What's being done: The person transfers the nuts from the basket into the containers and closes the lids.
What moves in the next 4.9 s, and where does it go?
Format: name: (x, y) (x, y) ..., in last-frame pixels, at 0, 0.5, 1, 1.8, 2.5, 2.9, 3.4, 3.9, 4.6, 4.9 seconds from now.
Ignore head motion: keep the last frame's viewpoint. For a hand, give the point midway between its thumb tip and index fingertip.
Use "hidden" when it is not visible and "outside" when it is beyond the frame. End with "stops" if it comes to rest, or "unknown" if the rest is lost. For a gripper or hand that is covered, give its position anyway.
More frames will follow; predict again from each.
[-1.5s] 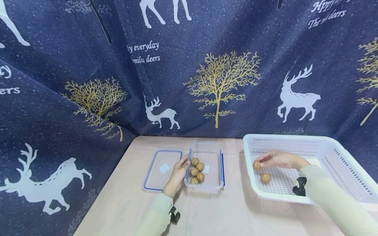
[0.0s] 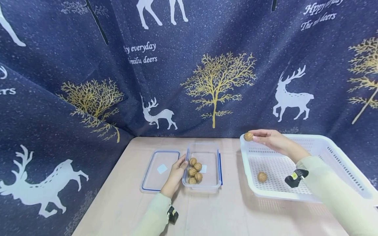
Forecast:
brown walnut: (248, 136) (244, 131) (236, 131) (218, 134) (203, 150) (199, 154) stops
right hand: (251, 136) (247, 131) (239, 130) (221, 134) (206, 150) (202, 154) (201, 157) stops

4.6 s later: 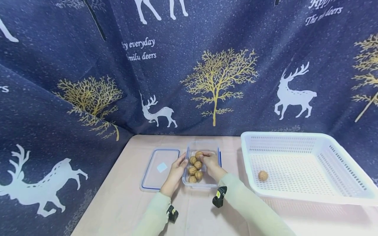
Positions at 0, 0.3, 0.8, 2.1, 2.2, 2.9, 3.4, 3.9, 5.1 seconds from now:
right hand: (199, 155) (201, 156) (199, 152) (209, 130) (212, 128) (233, 121) (248, 122) (258, 131) (261, 160)

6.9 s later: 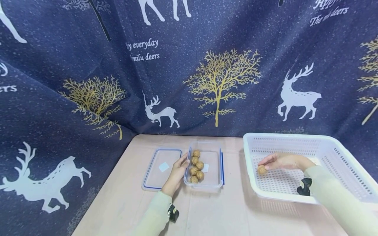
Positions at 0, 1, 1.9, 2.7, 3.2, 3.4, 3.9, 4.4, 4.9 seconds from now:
brown walnut: (262, 170) (257, 149) (255, 135) (246, 131) (238, 127) (234, 126) (218, 131) (208, 139) (205, 145)
right hand: (263, 168) (259, 148) (258, 134) (248, 129) (242, 126) (237, 125) (221, 129) (211, 138) (207, 144)

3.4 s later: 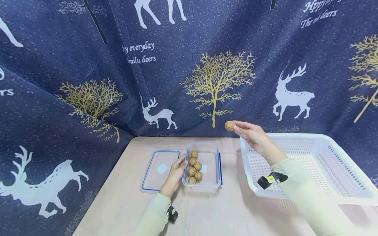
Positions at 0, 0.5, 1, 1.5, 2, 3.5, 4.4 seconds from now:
brown walnut: (230, 126) (215, 131) (205, 139) (202, 145) (199, 148) (198, 155) (200, 157)
right hand: (233, 125) (218, 129) (208, 138) (204, 145) (201, 148) (200, 155) (200, 155)

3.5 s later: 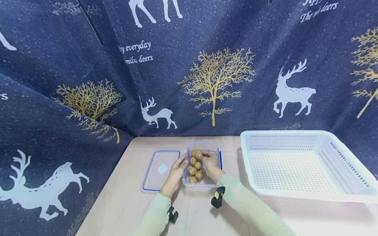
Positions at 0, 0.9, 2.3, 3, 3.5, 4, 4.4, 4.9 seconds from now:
right hand: (200, 154) (201, 155) (194, 149) (174, 155) (163, 172) (168, 178) stops

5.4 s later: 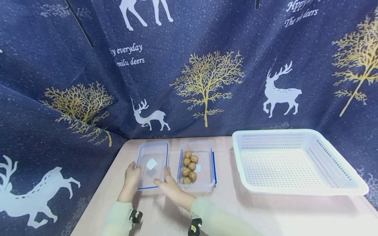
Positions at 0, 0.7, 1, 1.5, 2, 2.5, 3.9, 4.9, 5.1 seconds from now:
clear plastic lid with blue rim: (152, 165) (163, 155) (169, 152) (182, 150) (189, 144) (190, 140) (188, 146) (194, 159) (194, 161)
left hand: (133, 165) (145, 156) (152, 154) (165, 151) (170, 146) (172, 146) (168, 152) (177, 153) (178, 155)
right hand: (158, 173) (174, 159) (182, 156) (197, 152) (206, 144) (208, 137) (211, 136) (210, 149) (210, 151)

